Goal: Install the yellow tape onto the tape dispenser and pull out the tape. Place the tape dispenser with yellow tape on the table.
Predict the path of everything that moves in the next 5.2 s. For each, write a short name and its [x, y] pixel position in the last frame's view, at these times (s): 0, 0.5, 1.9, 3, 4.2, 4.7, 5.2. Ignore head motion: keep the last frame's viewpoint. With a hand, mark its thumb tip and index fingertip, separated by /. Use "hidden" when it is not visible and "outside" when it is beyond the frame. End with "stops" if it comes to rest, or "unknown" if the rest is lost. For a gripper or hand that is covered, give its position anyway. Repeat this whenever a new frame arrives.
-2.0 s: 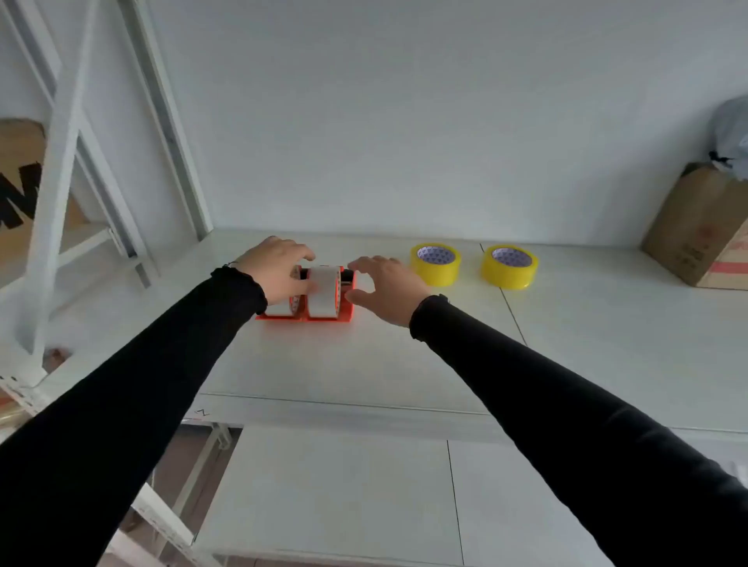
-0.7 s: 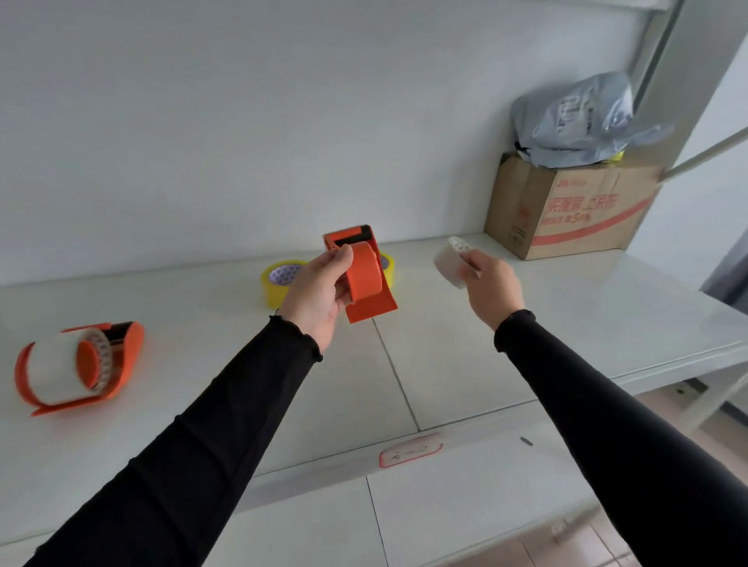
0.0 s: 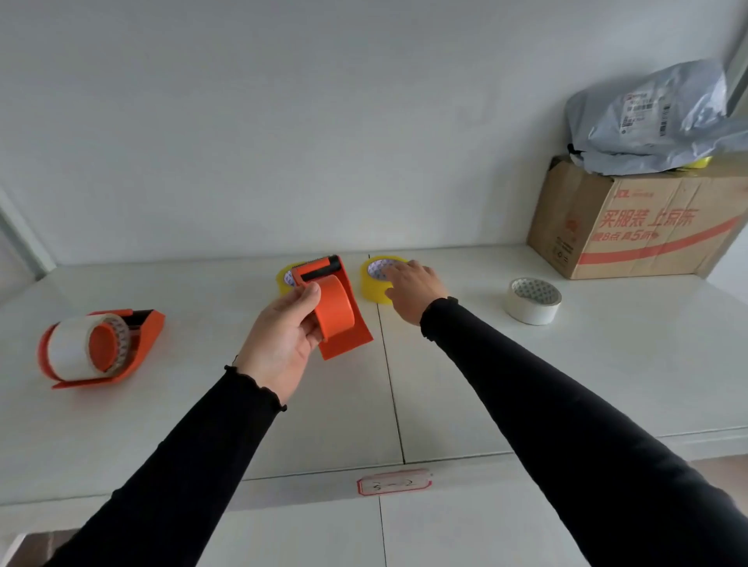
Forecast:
orange tape dispenser: [333, 307] [300, 308] [295, 276] [331, 303] [346, 302] [369, 302] [333, 298]
yellow tape roll: [381, 278] [392, 270] [344, 322] [355, 346] [393, 319] [411, 311] [393, 309]
left hand: [316, 287]/[327, 281] [295, 289]/[311, 283] [346, 319]/[354, 301] [371, 357]/[378, 341] [330, 343]/[335, 326] [317, 331]/[321, 321] [318, 331]/[321, 317]
right hand: [392, 288]/[383, 267] [393, 264]/[385, 266] [329, 281]/[331, 289] [409, 198]/[405, 211] [393, 291]/[364, 274] [403, 317]/[384, 284] [360, 253]/[370, 254]

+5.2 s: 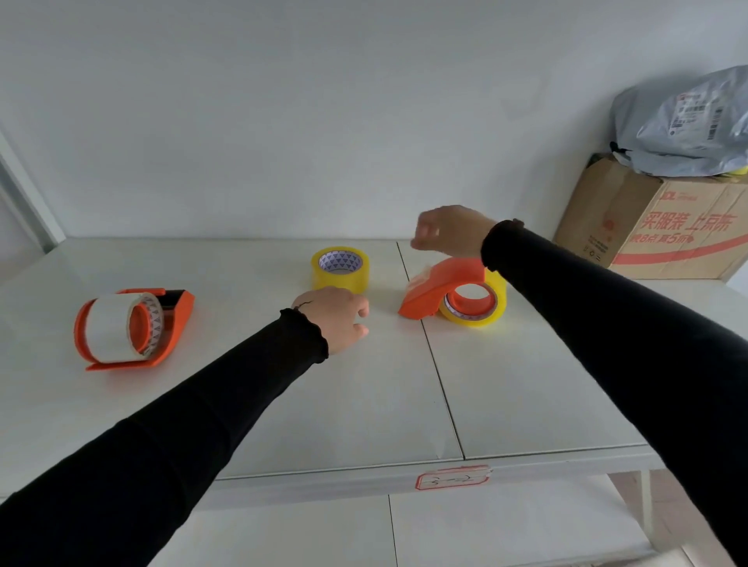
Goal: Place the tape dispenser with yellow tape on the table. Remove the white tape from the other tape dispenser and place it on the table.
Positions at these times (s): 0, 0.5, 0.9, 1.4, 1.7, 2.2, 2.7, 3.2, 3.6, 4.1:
orange tape dispenser: [444, 286] [444, 286] [425, 301] [469, 312] [476, 315] [515, 301] stops
yellow tape roll: [473, 299] [473, 299] [466, 308] [509, 319] [519, 321] [545, 317] stops
orange tape dispenser: [153, 327] [153, 327] [153, 327] [153, 327] [153, 327] [153, 327] [153, 327] [126, 336] [113, 291] [247, 299]
white tape roll: [122, 327] [122, 327] [122, 327] [122, 327] [122, 327] [122, 327] [115, 329] [107, 331] [214, 296] [535, 358]
left hand: [364, 321]/[363, 306] [373, 319]/[366, 305] [377, 320]/[370, 305] [396, 323]/[388, 309] [397, 326]/[389, 311] [388, 331]/[381, 316] [182, 305]/[185, 284] [88, 298]/[113, 321] [84, 277]/[91, 282] [206, 293]/[231, 287]
right hand: [410, 242]/[417, 243] [369, 267]/[377, 280] [412, 310]/[405, 286] [446, 317]/[442, 299] [454, 320]/[448, 301] [453, 326]/[443, 284] [227, 313]/[231, 299] [110, 329]/[122, 341] [229, 306]/[226, 321] [547, 350]/[545, 360]

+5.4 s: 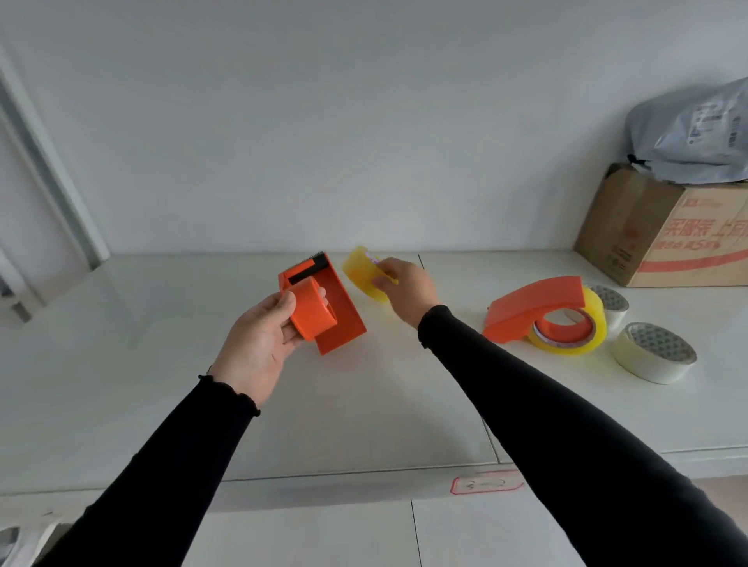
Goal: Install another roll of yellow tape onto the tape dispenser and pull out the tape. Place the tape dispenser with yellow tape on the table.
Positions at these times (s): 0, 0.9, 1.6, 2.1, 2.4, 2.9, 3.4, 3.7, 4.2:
orange tape dispenser: [320, 304] [396, 265] [431, 269] [445, 265] [440, 251] [467, 299] [496, 312] [442, 256] [389, 236]
yellow tape roll: [368, 274] [413, 299] [432, 320] [446, 312] [460, 299] [475, 346] [466, 324] [410, 266] [380, 275]
left hand: [291, 295]/[311, 287] [424, 292]/[418, 285] [452, 318]/[446, 287] [499, 325]/[491, 281] [509, 327]/[505, 290] [520, 389]/[513, 352] [493, 341]/[483, 339] [413, 257]/[436, 279] [367, 289]/[374, 290]
right hand: [380, 278]/[373, 271] [424, 306]/[416, 293] [439, 289]/[430, 290] [460, 278]/[458, 287] [503, 243]/[500, 259] [520, 212]/[512, 219] [507, 208]/[497, 215] [419, 282]/[411, 272] [393, 280]/[385, 258]

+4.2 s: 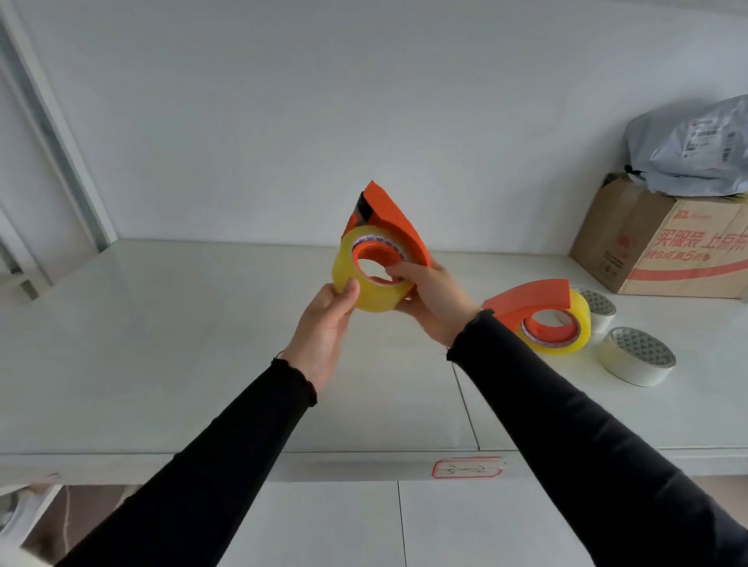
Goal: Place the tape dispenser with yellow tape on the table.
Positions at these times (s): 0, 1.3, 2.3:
orange tape dispenser: [386, 231] [371, 330] [415, 354]
yellow tape roll: [375, 268] [410, 335] [461, 370]
left hand: [361, 280]/[369, 282] [301, 335]/[302, 326] [354, 352]/[355, 341]
right hand: [387, 273]/[381, 252] [348, 345]/[347, 318] [395, 362]/[396, 343]

